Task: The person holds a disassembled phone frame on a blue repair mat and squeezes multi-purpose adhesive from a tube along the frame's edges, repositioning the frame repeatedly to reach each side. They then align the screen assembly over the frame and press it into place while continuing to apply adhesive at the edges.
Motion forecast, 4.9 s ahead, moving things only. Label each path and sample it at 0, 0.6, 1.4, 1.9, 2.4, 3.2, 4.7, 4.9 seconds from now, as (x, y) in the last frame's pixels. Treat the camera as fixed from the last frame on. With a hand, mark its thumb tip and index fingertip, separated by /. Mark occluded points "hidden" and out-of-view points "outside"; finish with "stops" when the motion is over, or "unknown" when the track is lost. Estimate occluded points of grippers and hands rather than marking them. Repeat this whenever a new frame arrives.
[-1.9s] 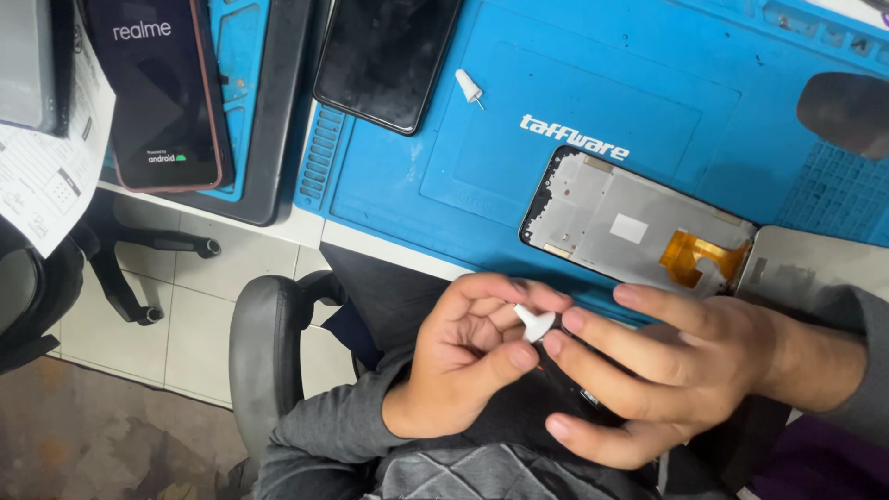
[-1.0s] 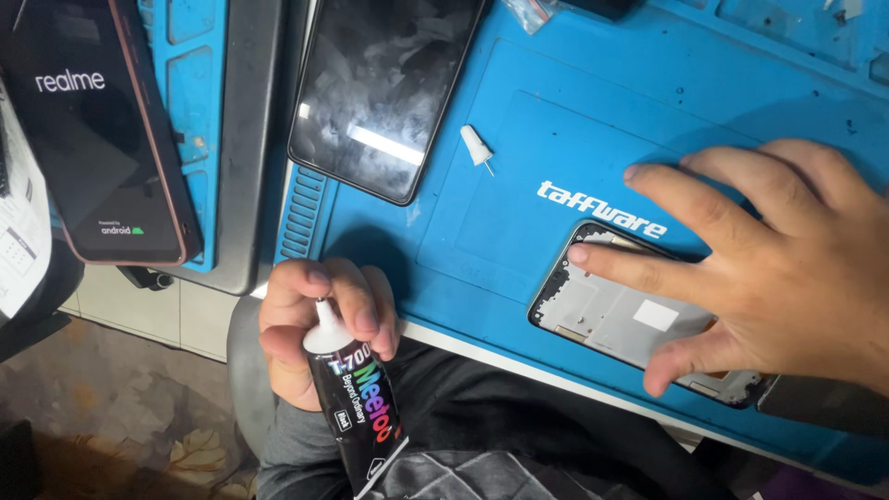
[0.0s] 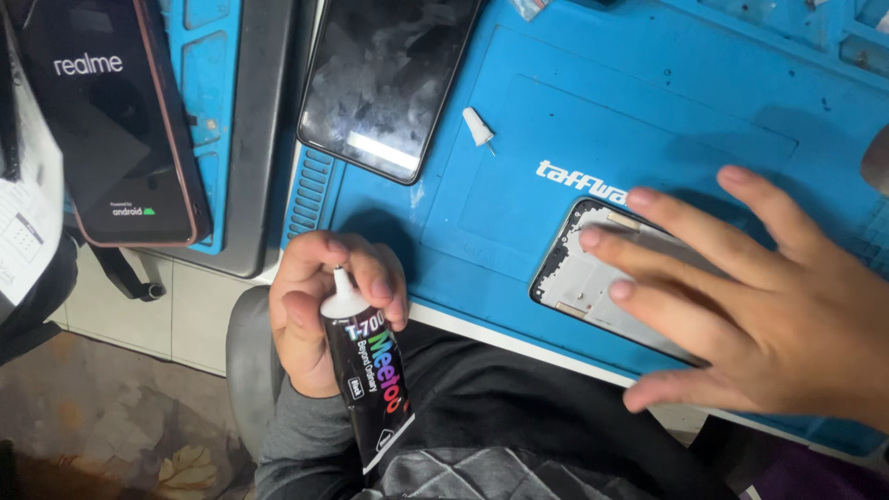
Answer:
black T-7000 adhesive tube: (369, 378) (374, 374) (375, 370) (381, 373) hidden hidden (762, 416) (759, 410)
silver phone frame with black edges: (632, 285) (632, 285) (632, 285) (632, 285) (632, 285) (667, 291) outside outside
black phone screen panel with grey back: (838, 370) (838, 370) (838, 370) (838, 370) (857, 387) (858, 379) outside outside
left hand: (285, 309)/(346, 260) (296, 303)/(356, 255) (303, 292)/(353, 247) (355, 288)/(393, 249) (505, 351)/(538, 267) (518, 287)/(648, 180) (811, 393)/(849, 308) (813, 394)/(835, 296)
right hand: (638, 405)/(634, 278) (607, 339)/(592, 272) unknown

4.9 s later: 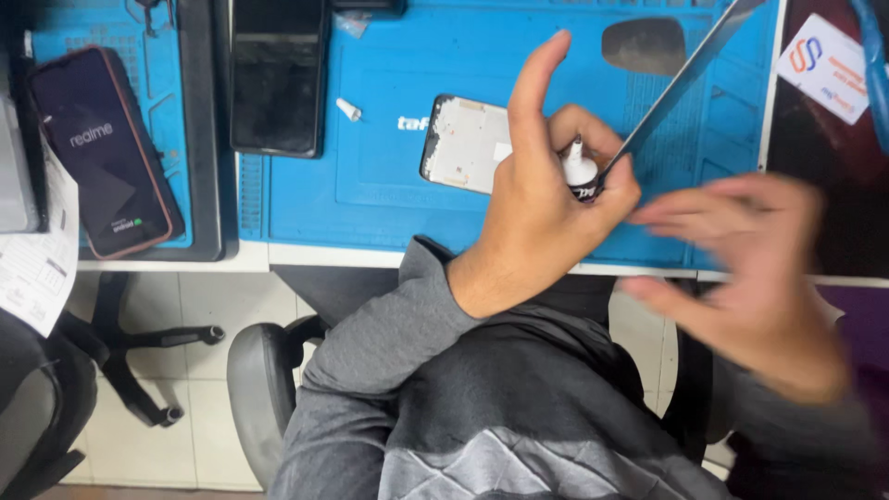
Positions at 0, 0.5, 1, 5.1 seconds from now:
black T-7000 adhesive tube: (582, 181) (588, 271) (798, 151) (677, 216)
silver phone frame with black edges: (479, 147) (479, 147) (479, 147) (396, 201)
black phone screen panel with grey back: (676, 86) (671, 95) (576, 93) (470, 123)
left hand: (624, 165)/(547, 58) (602, 161)/(520, 50) (568, 174)/(476, 84) (423, 171)/(326, 108)
right hand: (624, 279)/(709, 180) (607, 312)/(645, 236) (727, 205)/(832, 106) (665, 248)/(651, 186)

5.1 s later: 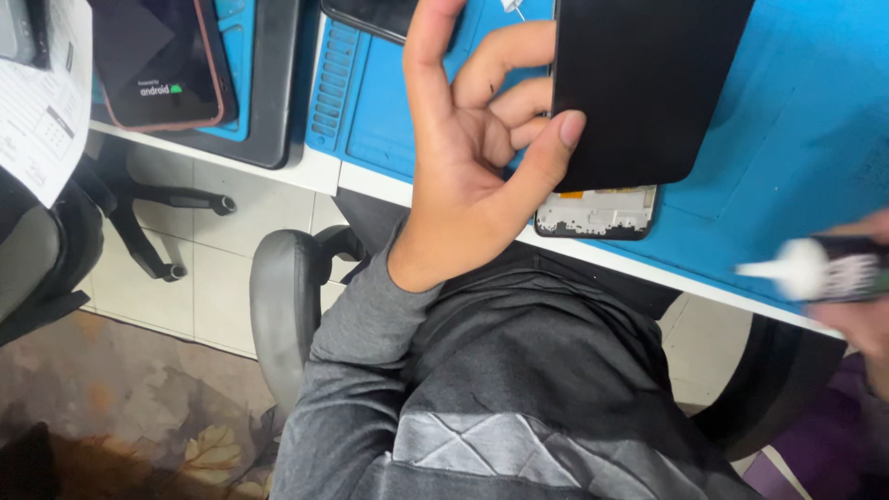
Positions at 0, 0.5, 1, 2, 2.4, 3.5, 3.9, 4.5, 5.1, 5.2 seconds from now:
black T-7000 adhesive tube: (854, 268) (713, 260) (700, 257) (699, 252) (704, 251) (699, 243) (703, 247) (718, 243) stops
silver phone frame with black edges: (594, 211) (576, 198) (564, 197) (560, 198) (560, 197) (555, 195) (557, 196) (572, 195) stops
right hand: (811, 298)/(837, 220) (640, 280)/(640, 196) (637, 283)/(644, 205) (641, 269)/(648, 205) (650, 265)/(670, 188) (644, 260)/(669, 188) (650, 259)/(674, 190) (670, 260)/(700, 193) (677, 258)/(705, 191) (671, 260)/(697, 193)

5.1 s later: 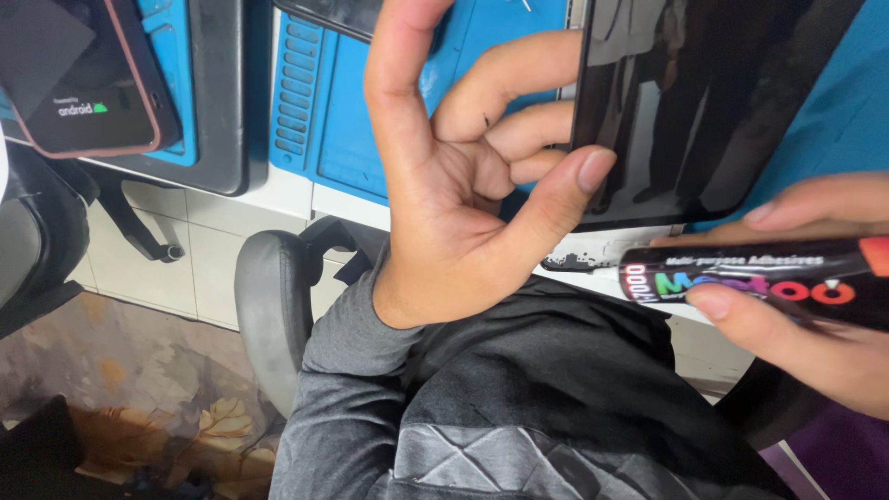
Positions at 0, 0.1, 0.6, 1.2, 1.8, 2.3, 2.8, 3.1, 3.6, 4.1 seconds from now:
black T-7000 adhesive tube: (764, 276) (758, 281) (767, 288) (767, 280) (768, 283) (771, 287) (784, 295) (793, 301) (804, 298) (816, 296)
silver phone frame with black edges: (601, 247) (599, 248) (605, 250) (604, 249) (606, 247) (603, 248) (608, 247) (614, 245) (620, 243) (627, 244)
left hand: (586, 160)/outside (585, 162)/outside (587, 163)/outside (584, 165)/outside (587, 164)/outside (585, 172)/outside (584, 174)/outside (586, 175)/outside (589, 174)/outside (581, 179)/outside
right hand: (706, 290)/(744, 217) (700, 293)/(735, 219) (709, 300)/(741, 230) (706, 295)/(742, 224) (710, 298)/(754, 214) (720, 300)/(762, 221) (731, 301)/(771, 231) (739, 309)/(781, 237) (752, 306)/(791, 229) (761, 302)/(793, 228)

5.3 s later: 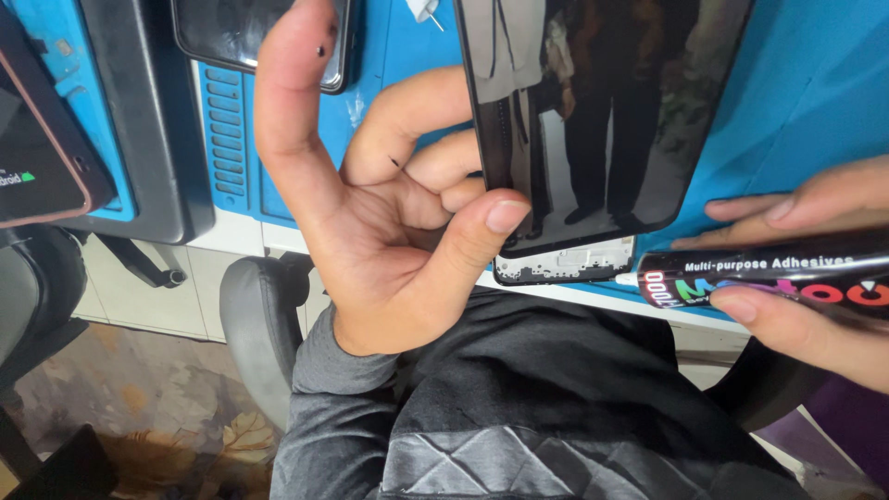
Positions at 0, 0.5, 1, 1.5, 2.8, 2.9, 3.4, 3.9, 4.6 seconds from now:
black T-7000 adhesive tube: (785, 279) (819, 271) outside hidden hidden hidden hidden hidden hidden
black phone screen panel with grey back: (594, 106) (582, 96) (583, 98) (625, 102) (622, 93) (620, 95) (610, 97) stops
left hand: (507, 199)/(282, 40) (501, 192)/(286, 32) (502, 171)/(323, 2) (541, 159)/outside (533, 175)/outside (530, 176)/(367, 0) (523, 174)/(353, 4) (519, 174)/(344, 9) (518, 176)/(344, 12)
right hand: (730, 281)/(761, 200) (727, 275)/(763, 190) (769, 189)/(850, 77) unknown

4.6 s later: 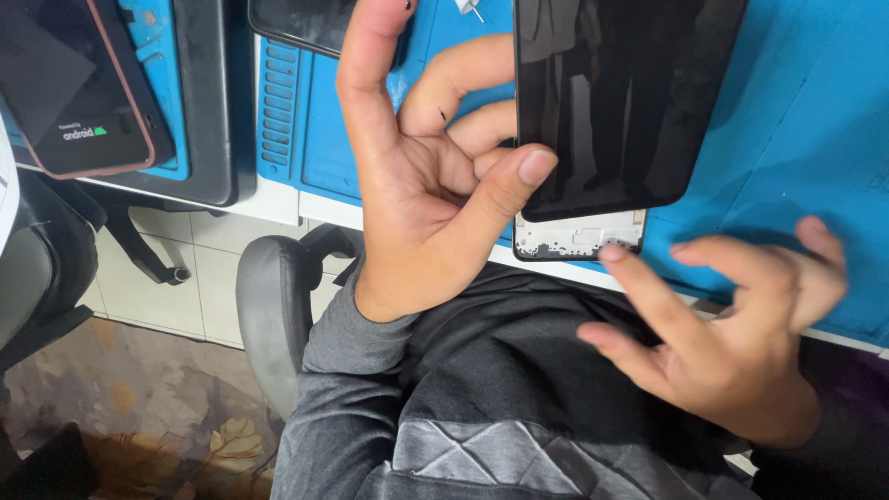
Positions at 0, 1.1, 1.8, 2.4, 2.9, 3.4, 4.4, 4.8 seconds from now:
silver phone frame with black edges: (578, 235) (579, 235) (577, 240) (585, 256) (549, 248) (554, 299) (619, 241) (619, 241)
black phone screen panel with grey back: (618, 90) (613, 95) (608, 98) (624, 85) (714, 88) (720, 94) (820, 161) (797, 122)
left hand: (534, 154)/(388, 1) (533, 155)/(388, 1) (531, 154)/outside (547, 145)/outside (591, 103)/outside (549, 170)/outside (723, 103)/(796, 68) (727, 74)/(796, 17)
right hand: (577, 332)/(607, 261) (551, 338)/(567, 269) (581, 332)/(611, 267) (585, 298)/(703, 214) (557, 347)/(636, 256) (811, 163)/(769, 51) (785, 288)/(761, 184) (770, 317)/(818, 188)

